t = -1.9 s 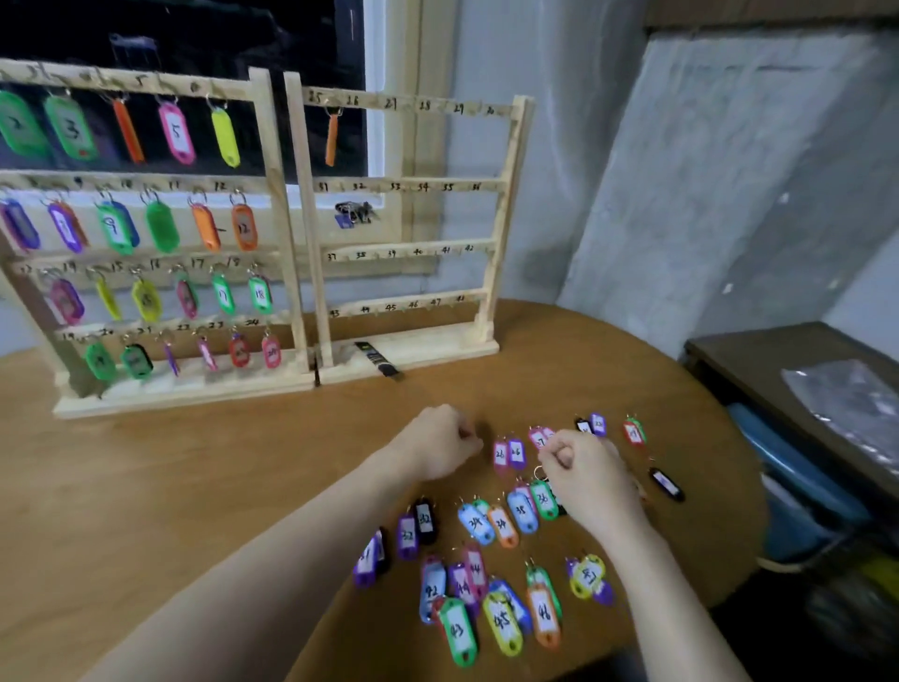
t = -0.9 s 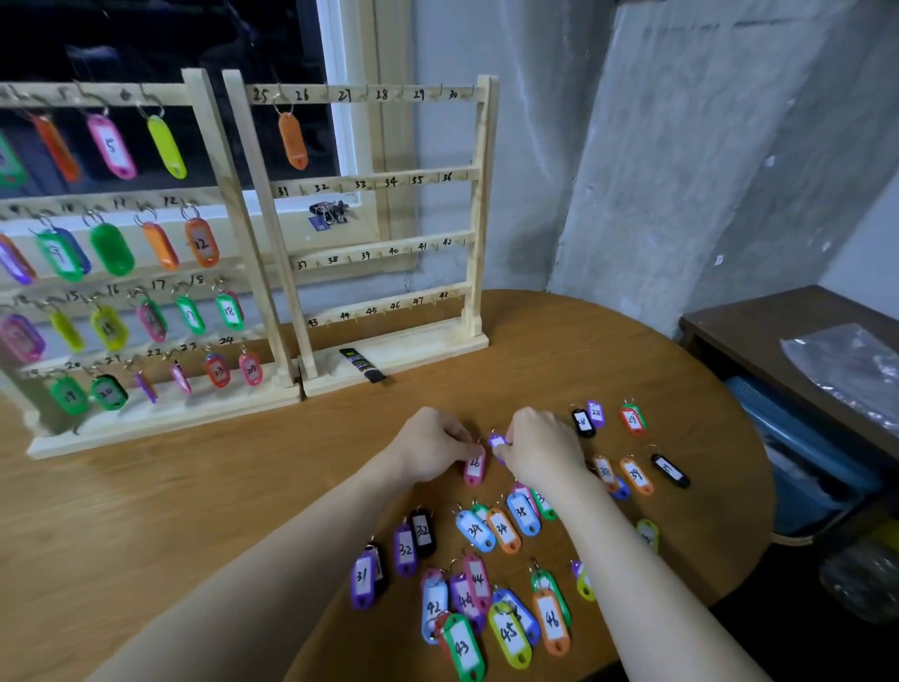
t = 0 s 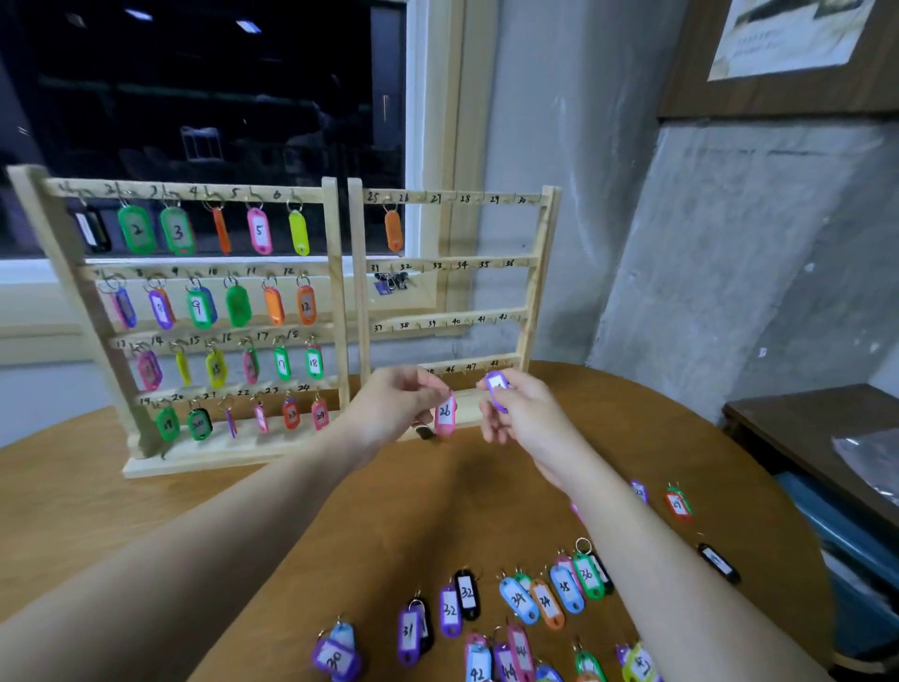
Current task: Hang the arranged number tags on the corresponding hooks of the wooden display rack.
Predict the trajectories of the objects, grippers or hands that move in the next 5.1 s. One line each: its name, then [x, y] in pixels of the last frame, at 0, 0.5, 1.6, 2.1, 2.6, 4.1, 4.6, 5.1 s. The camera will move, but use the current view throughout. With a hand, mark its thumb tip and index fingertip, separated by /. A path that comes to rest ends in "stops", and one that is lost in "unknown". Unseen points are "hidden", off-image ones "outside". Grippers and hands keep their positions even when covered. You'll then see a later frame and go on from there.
pink tag 26: [445, 413] [421, 255] [424, 221] [416, 225] hidden hidden hidden hidden
purple tag 26: [497, 388] hidden hidden [445, 216] [423, 230] stops
pink tag 27: [581, 505] [581, 505] [581, 505] [581, 505] [581, 505] [583, 520] [577, 515] [512, 422]
pink tag 27: [592, 502] [592, 502] [592, 502] [592, 502] [592, 502] [597, 494] [614, 464] [568, 377]
left hand: [440, 395]/[443, 399] [421, 234]/[423, 240] [411, 206]/[427, 215] [407, 210]/[416, 213] [429, 319]/[437, 320] [586, 500]/[579, 500] [582, 500]/[576, 505] [505, 403]/[507, 412]
right hand: [497, 393]/[479, 392] [483, 252]/[470, 275] [450, 200]/[440, 224] [434, 205]/[431, 235] [477, 313]/[473, 346] [592, 499]/[599, 490] [604, 464]/[606, 471] [567, 371]/[562, 393]

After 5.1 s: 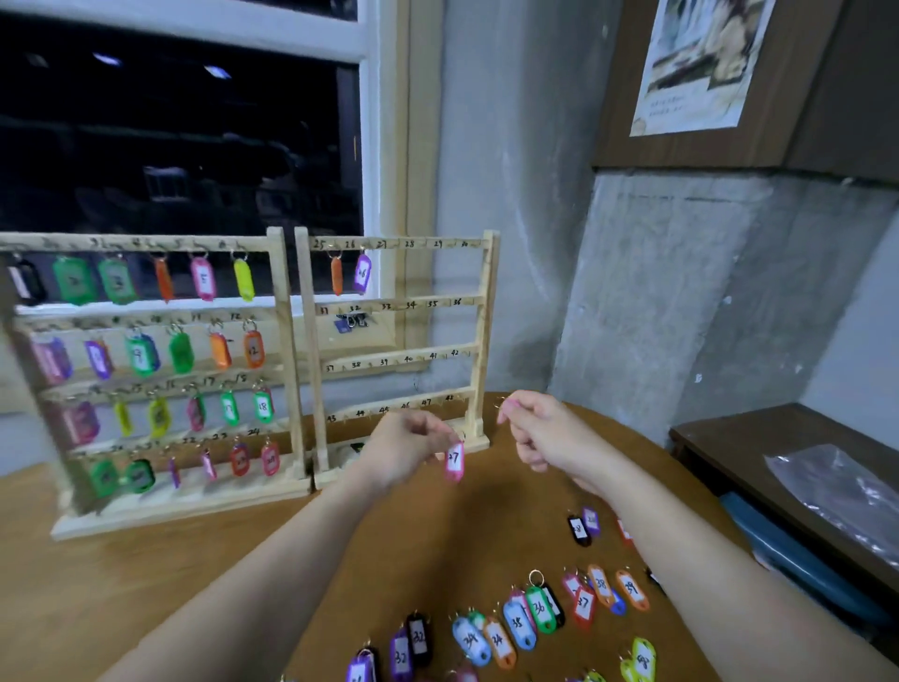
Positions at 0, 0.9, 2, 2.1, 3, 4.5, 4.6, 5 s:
pink tag 27: [455, 458] [375, 237] [400, 259] [398, 260] hidden hidden hidden hidden
pink tag 27: [507, 412] hidden [407, 265] [409, 264] [394, 274] stops
black tag 28: [579, 529] [579, 529] [579, 529] [579, 529] [579, 529] [571, 514] stops
purple tag 28: [591, 520] [591, 520] [591, 520] [591, 520] [591, 520] [591, 498] [596, 492] [603, 496]
left hand: [450, 440]/[452, 448] [364, 221]/[377, 232] [367, 235]/[381, 245] [367, 237]/[381, 246] [472, 445]/[466, 456] [559, 488]/[564, 497] stops
right hand: [508, 405]/[504, 427] [410, 243]/[398, 265] [410, 252]/[400, 278] [411, 251]/[404, 280] [610, 476]/[610, 491] [595, 497]/[597, 497] [598, 495]/[594, 487] [595, 494]/[598, 499]

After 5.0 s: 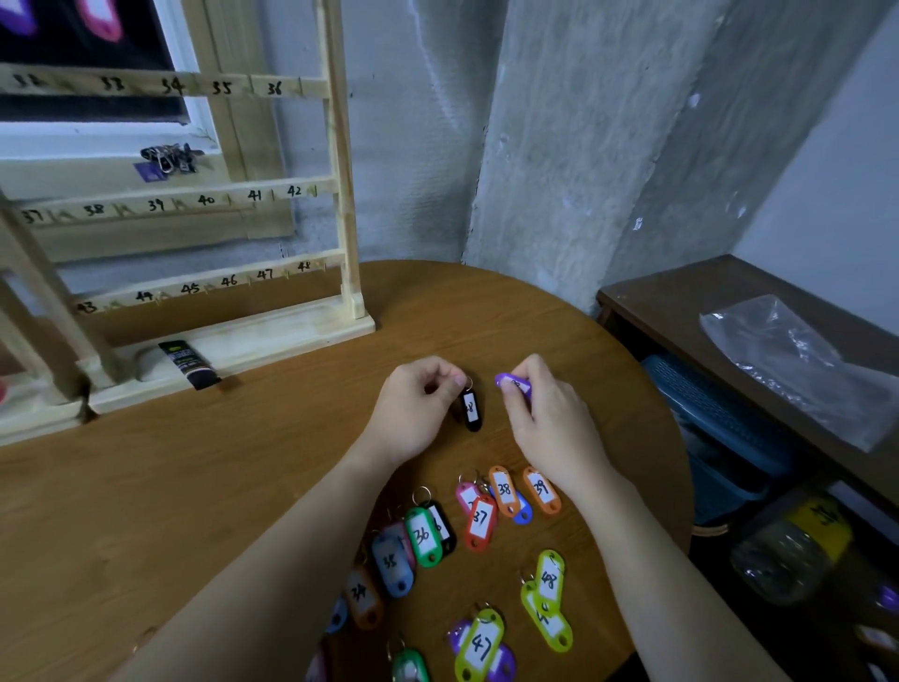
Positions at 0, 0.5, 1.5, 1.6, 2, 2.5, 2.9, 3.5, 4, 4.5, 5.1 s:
black tag 28: [471, 409] [376, 322] outside outside outside outside outside hidden hidden hidden hidden
purple tag 28: [514, 382] [456, 335] outside outside outside outside outside stops
red tag 29: [539, 417] [539, 417] [539, 417] [539, 417] [539, 417] [539, 417] [539, 417] [539, 417] [541, 419] [524, 414] [520, 415]
left hand: [460, 376]/[468, 383] [367, 289]/[371, 299] outside outside outside outside outside [452, 385]/[445, 388] [549, 404]/[523, 397] [521, 397]/[514, 396] [517, 403]/[527, 395]
right hand: [504, 381]/[508, 387] [424, 324]/[424, 350] outside outside outside outside [226, 26]/[227, 76] [546, 379]/[553, 391] [554, 403]/[544, 396] [534, 399]/[537, 396] [537, 396]/[546, 379]

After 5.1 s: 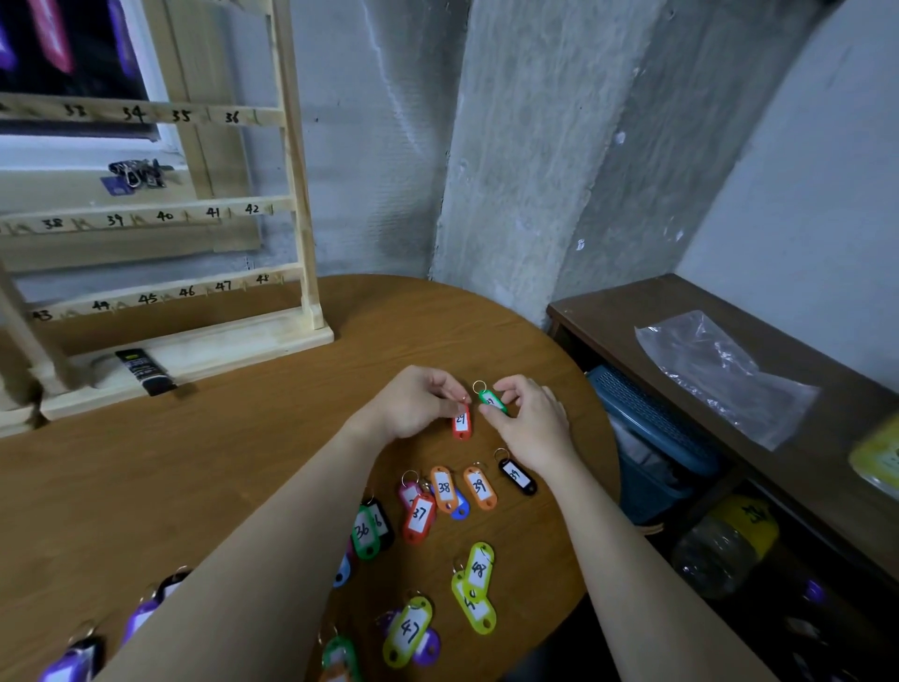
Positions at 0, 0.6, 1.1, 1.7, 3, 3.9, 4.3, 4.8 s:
red tag 29: [461, 419] [459, 415] [463, 414] [403, 380] [194, 12] [190, 44] [184, 45] [177, 46]
green tag 29: [492, 401] [497, 403] [507, 402] [513, 392] [262, 43] [229, 20] [202, 45] [187, 45]
left hand: [462, 408]/[471, 401] [460, 391]/[469, 396] [461, 391]/[466, 396] [401, 355]/[405, 369] outside outside/[157, 1] outside outside
right hand: [483, 402]/[492, 387] [493, 403]/[488, 391] [491, 400]/[496, 396] [503, 391]/[493, 405] [242, 42]/[223, 45] [202, 10]/[180, 13] [211, 49]/[216, 93] [189, 138]/[190, 175]

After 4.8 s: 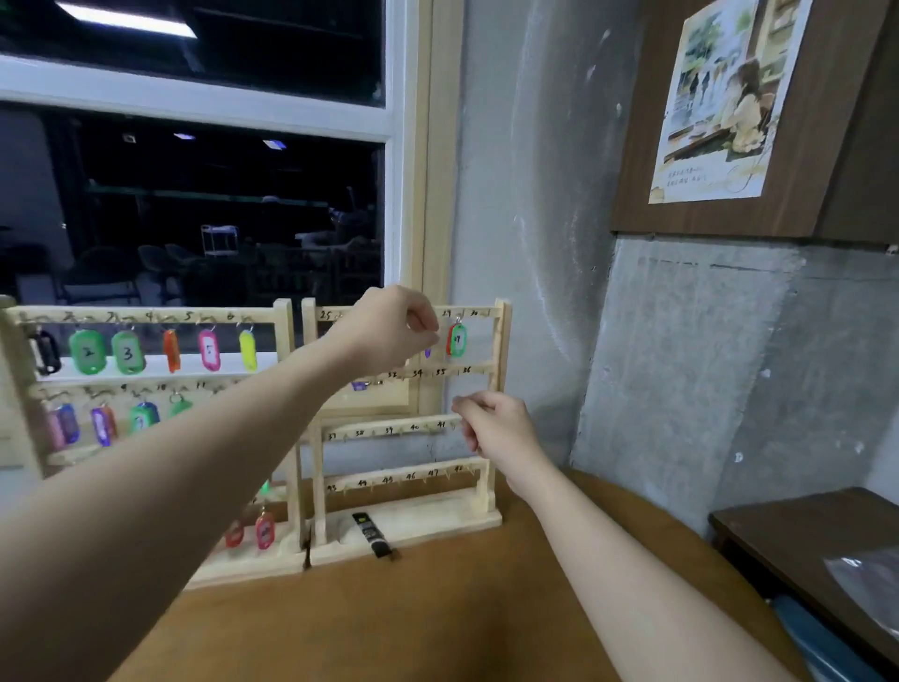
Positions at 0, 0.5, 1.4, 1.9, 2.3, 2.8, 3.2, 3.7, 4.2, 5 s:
purple tag 30: hidden outside outside outside outside outside outside outside [448, 422] [480, 331]
light blue tag 30: hidden outside outside outside outside outside outside outside [487, 454] [508, 315]
left hand: [429, 333]/[431, 336] outside outside outside outside outside outside [234, 673]/outside [442, 385]/[443, 394] [480, 299]/[475, 312]
right hand: [459, 402]/[455, 423] [247, 676]/outside outside outside outside outside outside outside [480, 445]/[467, 442] [506, 309]/[496, 320]

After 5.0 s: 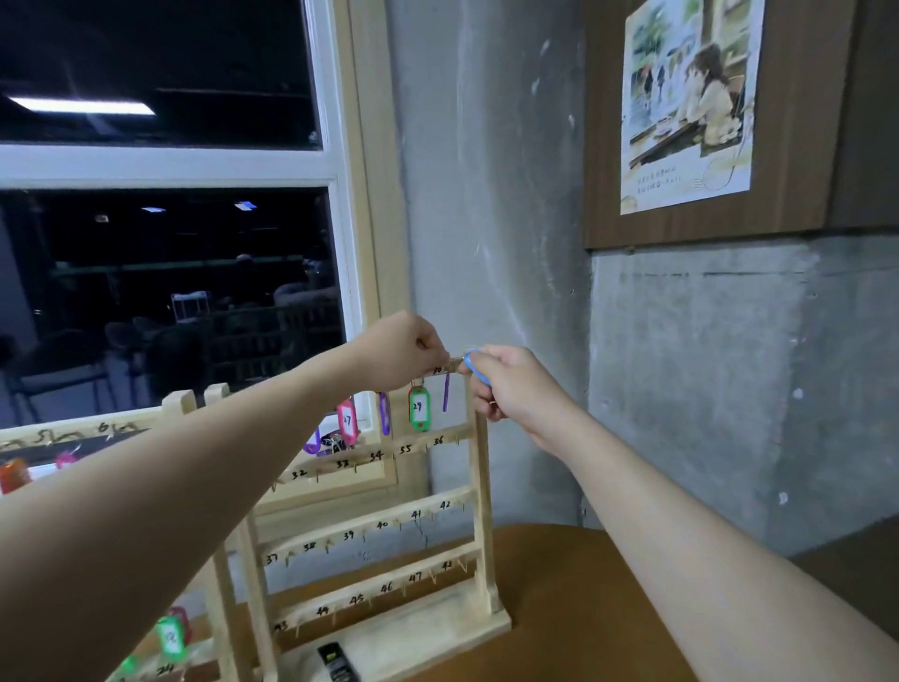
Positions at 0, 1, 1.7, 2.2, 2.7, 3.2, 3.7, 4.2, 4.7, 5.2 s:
light blue tag 30: [476, 370] [463, 399] [450, 404] stops
purple tag 31: outside outside outside outside outside outside outside outside [211, 590] [250, 513]
black tag 31: outside outside outside outside outside outside outside outside outside [307, 559]
left hand: [442, 351]/[438, 367] [419, 348]/[427, 365] outside outside outside outside outside outside [226, 525]/[233, 550] [253, 474]/[266, 501]
right hand: [475, 359]/[464, 376] [461, 400]/[461, 426] outside outside outside outside outside outside outside [308, 514]/[293, 527]

